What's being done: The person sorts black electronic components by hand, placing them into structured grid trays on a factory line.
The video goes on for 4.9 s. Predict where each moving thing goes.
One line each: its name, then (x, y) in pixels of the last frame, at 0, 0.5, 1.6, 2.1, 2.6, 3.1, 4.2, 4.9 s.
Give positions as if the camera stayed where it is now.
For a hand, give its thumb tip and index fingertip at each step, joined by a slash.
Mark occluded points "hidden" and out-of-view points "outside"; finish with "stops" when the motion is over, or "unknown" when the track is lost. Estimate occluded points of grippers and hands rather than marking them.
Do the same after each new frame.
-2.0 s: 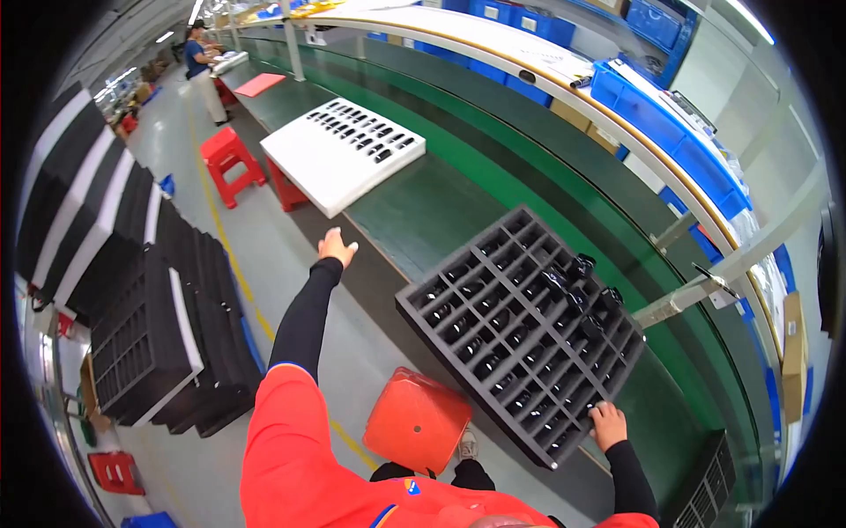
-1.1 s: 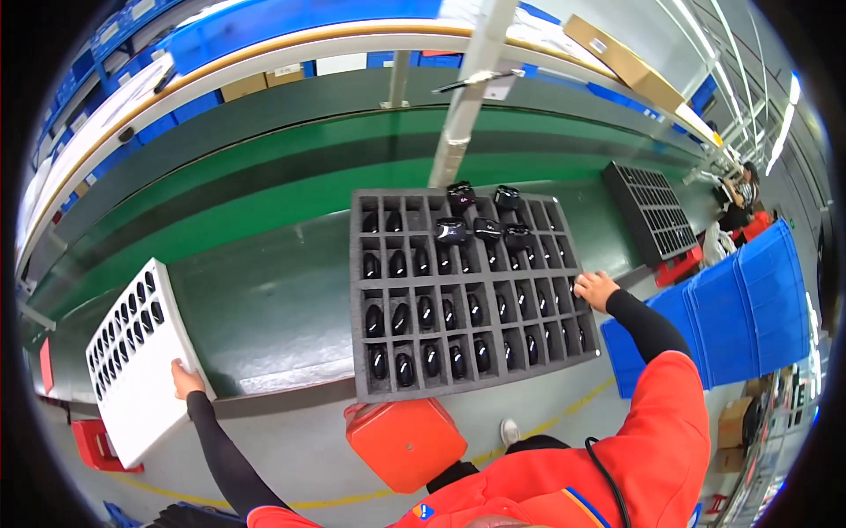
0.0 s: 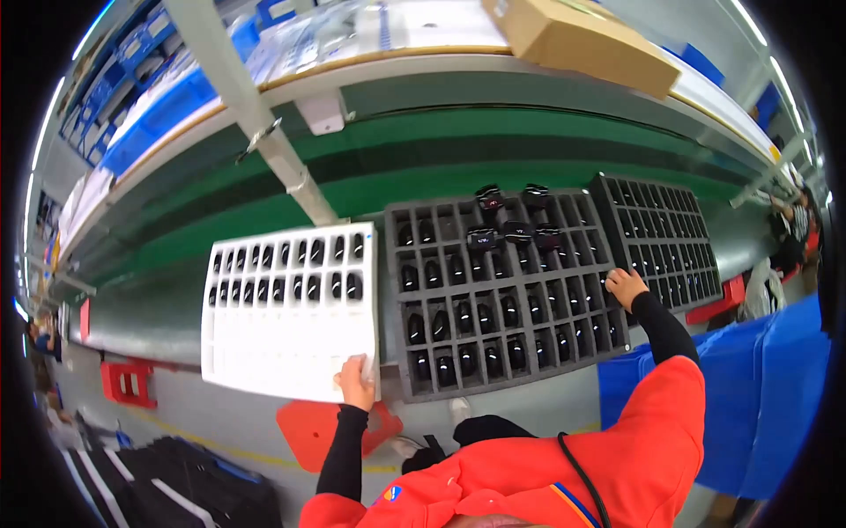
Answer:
white foam grid tray: (288, 313) (279, 338) (317, 330) stops
dark grey foam tray with loose cases on top: (506, 290) (504, 290) (510, 310) stops
red plastic stool: (330, 432) (330, 432) (315, 437) (388, 419) (486, 409) (474, 408) (484, 390) (480, 415)
left hand: (369, 379)/(363, 357) (386, 379)/(373, 364) (285, 433)/(275, 441) (367, 408)/(341, 407) (505, 404)/(489, 388) (487, 403)/(471, 391) (481, 398)/(470, 387) (434, 411)/(431, 409)
right hand: (616, 292)/(611, 286) (614, 295)/(607, 284) (529, 332)/(526, 318) (538, 329)/(539, 313) (532, 333)/(529, 321) (528, 350)/(525, 340) (541, 353)/(536, 340) (522, 318)/(527, 312)

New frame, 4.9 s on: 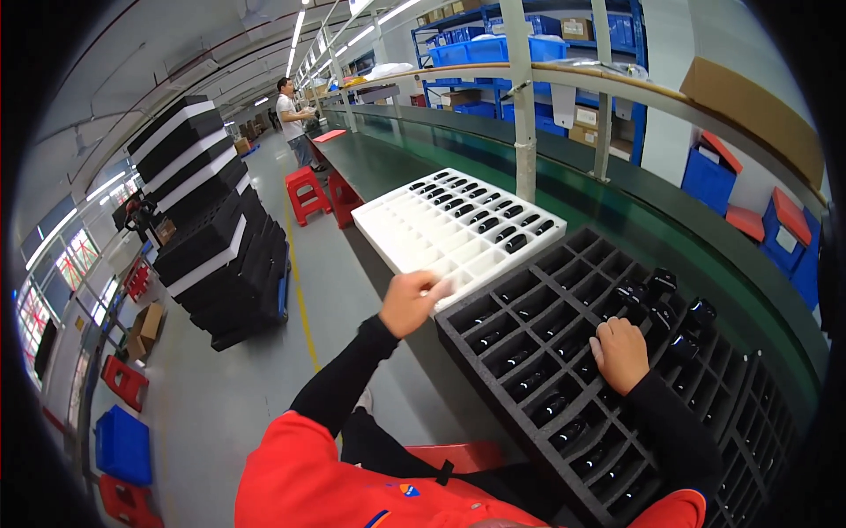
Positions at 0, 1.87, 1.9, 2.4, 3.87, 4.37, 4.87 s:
left hand: (447, 286)/(447, 294) (615, 299)/(605, 300) stops

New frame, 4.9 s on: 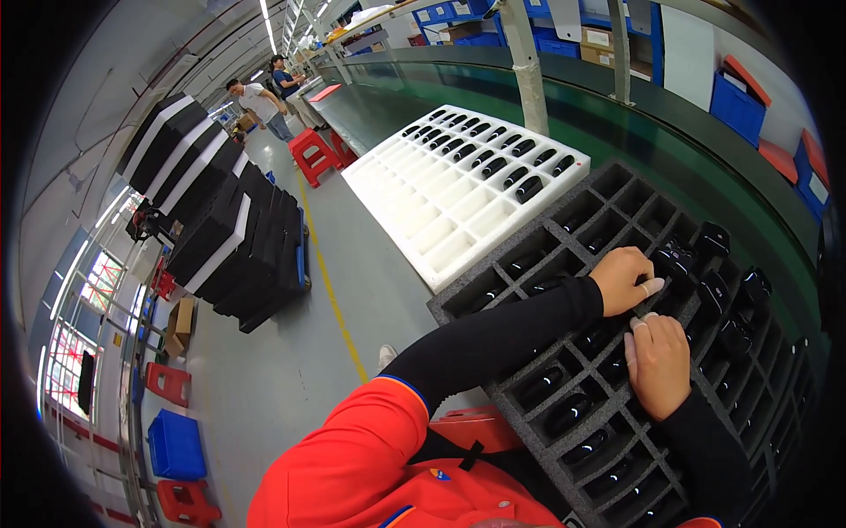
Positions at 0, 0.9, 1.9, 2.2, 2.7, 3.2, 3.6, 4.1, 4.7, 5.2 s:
left hand: (657, 284)/(643, 285) (656, 286)/(643, 285) (655, 286)/(642, 285) (657, 287)/(644, 286) (657, 289)/(642, 290) (662, 299)/(650, 299) (662, 296)/(648, 297) (659, 296)/(646, 295) (659, 298)/(647, 297) (663, 305)/(653, 303)

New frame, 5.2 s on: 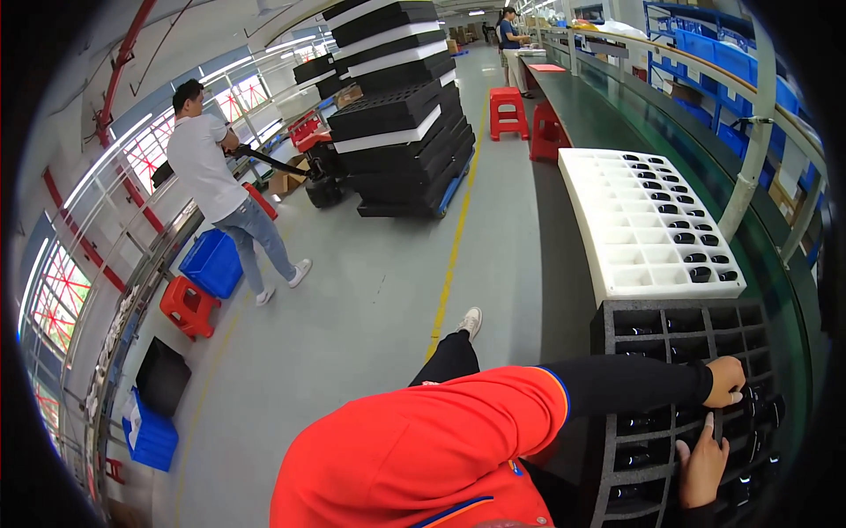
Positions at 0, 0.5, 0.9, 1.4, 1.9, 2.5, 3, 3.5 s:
right hand: (684, 449)/(714, 414) (680, 436)/(710, 409) (678, 432)/(707, 407) (679, 433)/(706, 401) (685, 437)/(709, 406) (691, 435)/(717, 412) (715, 410)/(726, 408) (712, 412)/(730, 398)

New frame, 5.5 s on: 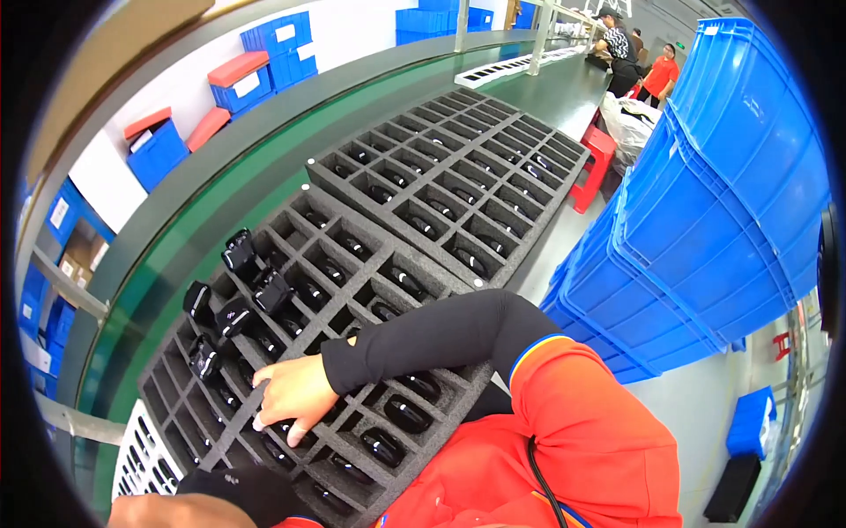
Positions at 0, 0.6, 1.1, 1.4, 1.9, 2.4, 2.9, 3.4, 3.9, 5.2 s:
dark grey foam grid tray: (452, 174) (452, 174) (452, 174) (452, 174) (452, 174) (452, 174) (452, 174) (452, 174) (474, 176) (481, 177)
right hand: (300, 446)/(264, 427) (299, 471)/(258, 455) (310, 479)/(274, 463) (319, 476)/(282, 464) (310, 459)/(273, 451) (301, 439)/(281, 440) (302, 452)/(263, 440) (300, 451)/(259, 439) (491, 192)/(502, 160) (509, 179)/(517, 155)

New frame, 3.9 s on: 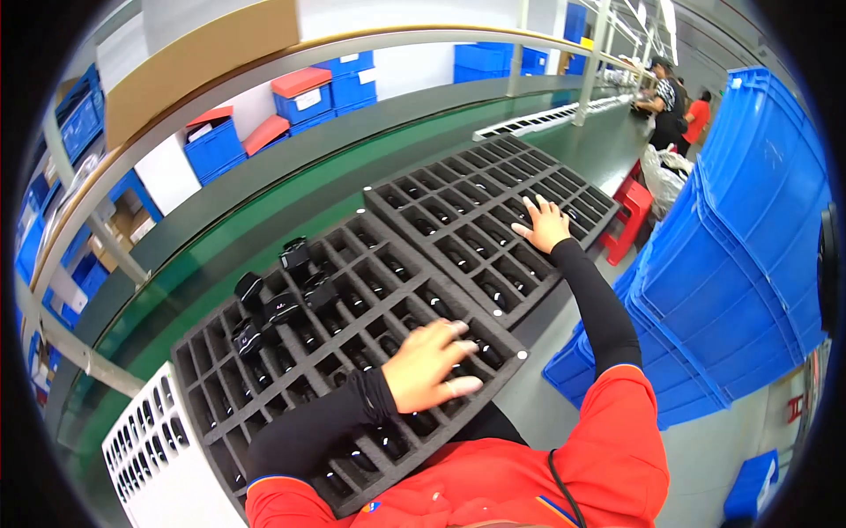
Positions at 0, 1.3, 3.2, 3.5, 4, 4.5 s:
dark grey foam tray with loose cases on top: (330, 359) (331, 370) (328, 378) (326, 374) (334, 374) (333, 378)
dark grey foam grid tray: (496, 214) (503, 215) (502, 240) (502, 240) (502, 240) (514, 213)
left hand: (470, 389)/(472, 350) (463, 351)/(460, 330) (447, 366)/(444, 343) (291, 391)/(277, 372) (196, 367)/(190, 360) (200, 384)/(192, 360)
right hand: (510, 229)/(522, 201) (529, 218)/(539, 196) (401, 300)/(397, 279) (405, 310)/(406, 295) (405, 282)/(423, 275) (370, 203)/(373, 200)

